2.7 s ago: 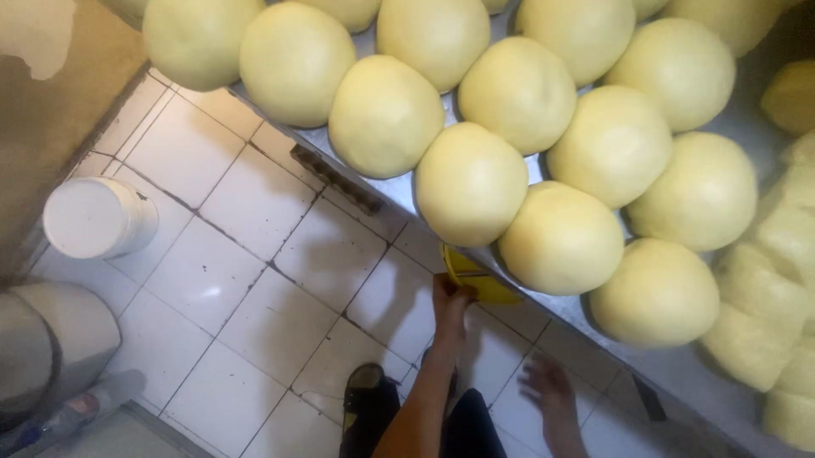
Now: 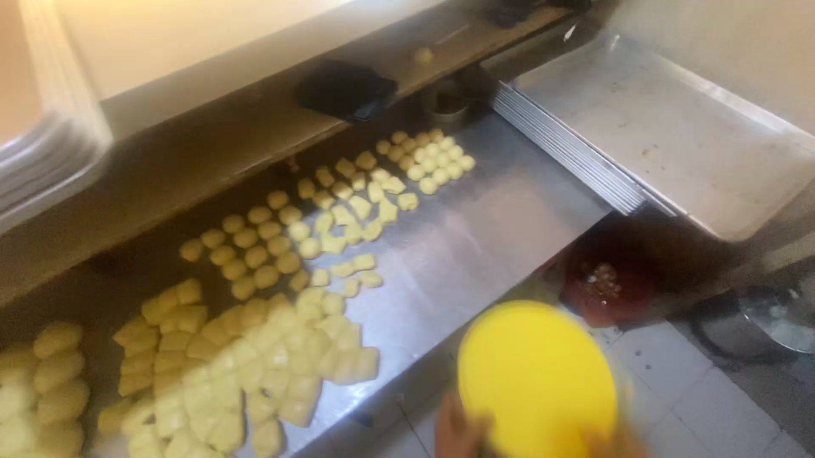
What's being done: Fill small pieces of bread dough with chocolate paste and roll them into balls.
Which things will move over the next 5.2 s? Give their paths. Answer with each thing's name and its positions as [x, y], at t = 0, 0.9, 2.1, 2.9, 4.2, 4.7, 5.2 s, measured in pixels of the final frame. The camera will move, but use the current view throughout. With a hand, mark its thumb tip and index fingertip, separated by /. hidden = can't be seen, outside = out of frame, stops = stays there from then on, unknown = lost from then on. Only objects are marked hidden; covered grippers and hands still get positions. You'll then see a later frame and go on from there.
yellow tub of chocolate paste: [540, 389] [559, 388] [626, 358] stops
round yellow lid: [536, 379] [612, 362] [488, 214] [491, 176] stops
metal spoon: hidden hidden [742, 315] [806, 351] hidden hidden hidden
small dough ball: [428, 186] [428, 186] [428, 186] [428, 186] [652, 335] [627, 334] [606, 333]
left hand: [484, 412]/[469, 387] [508, 384]/[489, 375] [392, 288]/[375, 269] [518, 268]/[523, 265] [718, 342]/[698, 329] [628, 359]/[603, 342] [709, 370]/[683, 358]
right hand: [592, 436]/[602, 407] [624, 385]/[636, 375] [748, 296]/[705, 295] outside/[786, 337] [676, 349]/[665, 333] unknown

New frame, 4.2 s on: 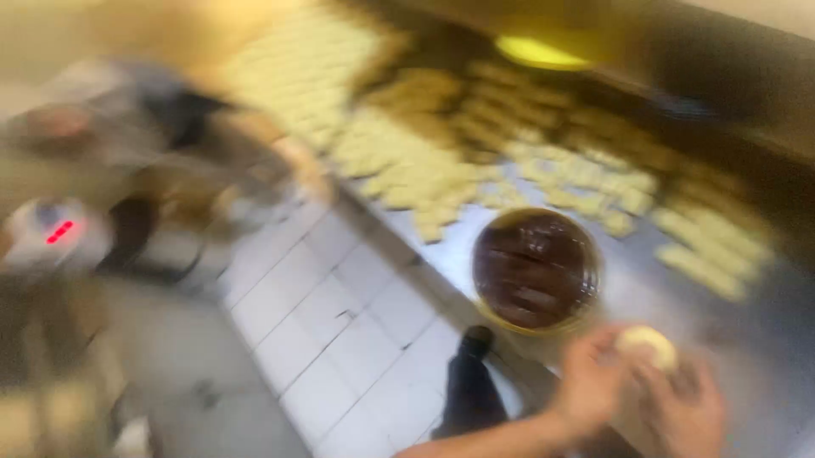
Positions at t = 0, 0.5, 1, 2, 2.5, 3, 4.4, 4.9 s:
metal spoon: hidden hidden hidden [557, 313] [557, 309] [582, 243] [551, 319] [579, 313]
small dough ball: [646, 347] [630, 334] [617, 323] [448, 354] [452, 353] [555, 344] [512, 313] [504, 315]
left hand: [645, 354]/[647, 337] [568, 311]/[567, 289] [601, 353]/[601, 338] [443, 369]/[441, 338] [444, 358]/[446, 337] [533, 347]/[540, 327] [503, 331]/[504, 291] [490, 331]/[490, 289]

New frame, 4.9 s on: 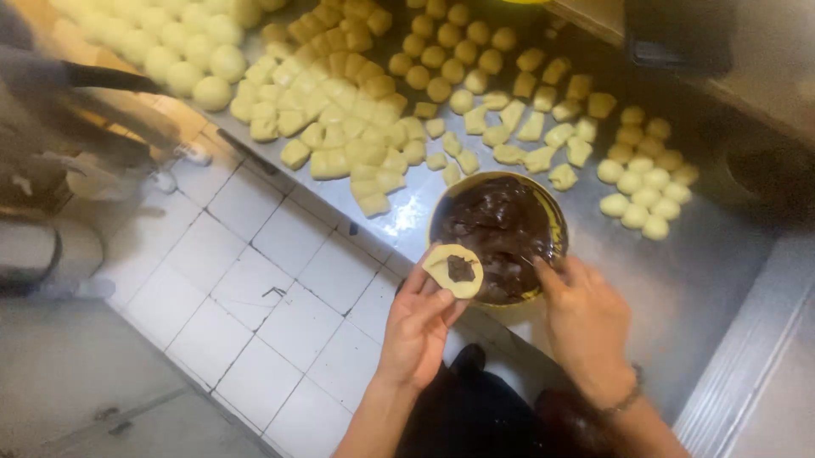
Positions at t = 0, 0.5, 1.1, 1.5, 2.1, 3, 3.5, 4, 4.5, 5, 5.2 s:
metal spoon: [535, 263] [579, 287] stops
small dough ball: [455, 271] [499, 302] [557, 347] [576, 334] [564, 302] [622, 341] [622, 381] [639, 390] [583, 348] [571, 340] [571, 340]
left hand: [448, 294]/[443, 246] [498, 325]/[489, 273] [556, 368]/[596, 348] [584, 369]/[613, 335] [566, 301]/[568, 250] [587, 251]/[692, 270] [605, 280]/[720, 295] [617, 294]/[708, 310] [549, 386]/[557, 358] [550, 392]/[569, 356] [541, 404]/[561, 377]
right hand: [549, 284]/[539, 255] [544, 294]/[529, 288] [587, 384]/[613, 344] [605, 373]/[616, 334] [586, 327]/[617, 304] [641, 358]/[673, 346] [600, 374]/[632, 365] [621, 413]/[712, 376] [571, 361]/[634, 332] [624, 244]/[664, 215] [630, 214]/[656, 177]

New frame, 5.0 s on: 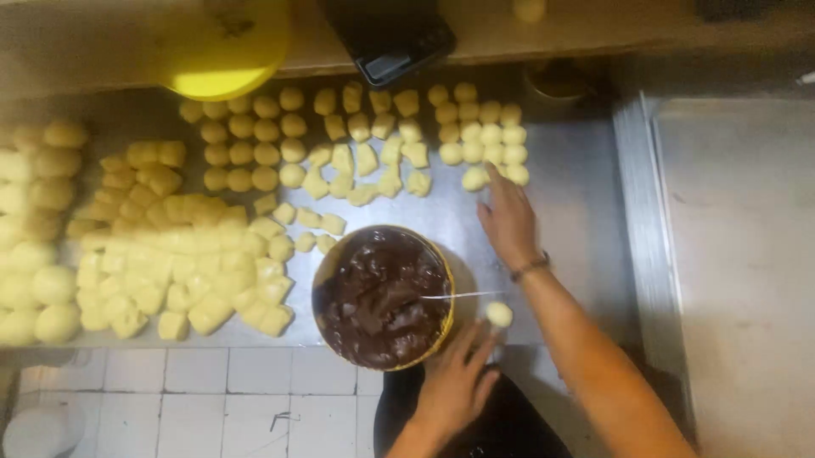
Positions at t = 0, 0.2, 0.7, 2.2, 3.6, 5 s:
metal spoon: [456, 295] [456, 295] [456, 295] [394, 276] [416, 319] [438, 289]
small dough ball: [474, 179] [467, 173] [502, 265] [223, 387] [314, 320] [359, 376]
left hand: [493, 374]/[490, 332] [488, 394]/[491, 358] [517, 267]/[509, 235] [212, 421]/[213, 371] [315, 352]/[314, 302] [370, 398]/[339, 386]
right hand: [480, 203]/[491, 162] [470, 175]/[466, 135] [540, 263]/[546, 210] [429, 289]/[413, 277] [448, 327]/[430, 320] [394, 405]/[383, 349]

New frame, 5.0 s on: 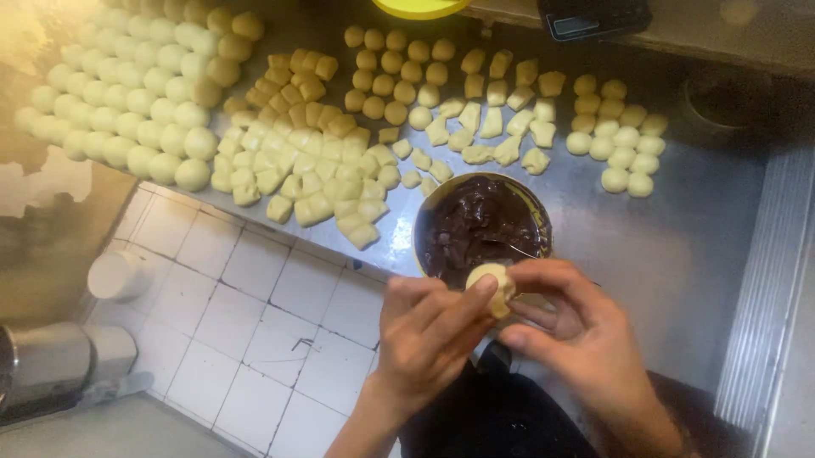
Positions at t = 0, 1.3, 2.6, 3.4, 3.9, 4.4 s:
small dough ball: [490, 288] [496, 257] [644, 289] [585, 312] [593, 323] [593, 323]
small dough ball: [615, 181] [615, 181] [615, 181] [615, 181] [623, 191] [704, 287]
left hand: [489, 312]/[486, 280] [417, 205]/[511, 175] [554, 203]/[639, 190] [581, 327]/[589, 273] [607, 206]/[613, 182] [685, 283]/[681, 267]
right hand: [510, 326]/[512, 275] [513, 297]/[524, 286] [649, 311]/[719, 231] [577, 330]/[610, 278] [656, 378]/[709, 344] [673, 309]/[735, 269]

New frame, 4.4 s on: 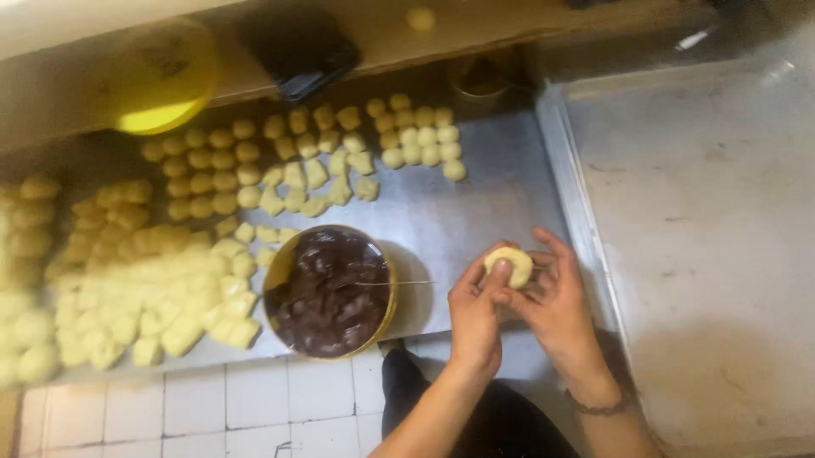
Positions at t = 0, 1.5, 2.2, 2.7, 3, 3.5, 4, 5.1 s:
metal spoon: [391, 284] [332, 299] [313, 356] [279, 348] [301, 341] stops
small dough ball: [508, 267] [204, 403] [289, 362] [270, 372] [292, 371] [328, 381] [333, 370] [374, 305]
left hand: [504, 264]/[505, 246] [209, 421]/[211, 382] [307, 380]/[310, 336] [289, 406]/[274, 339] [309, 391]/[272, 347] [320, 406]/[320, 369] [352, 376]/[343, 321] [305, 263]/[373, 215]
right hand: [506, 290]/[541, 231] [381, 304]/[373, 299] [381, 339]/[370, 332] [343, 314]/[337, 291] [341, 333]/[339, 322] [363, 366]/[357, 351] [367, 374]/[359, 354] [392, 333]/[389, 316]

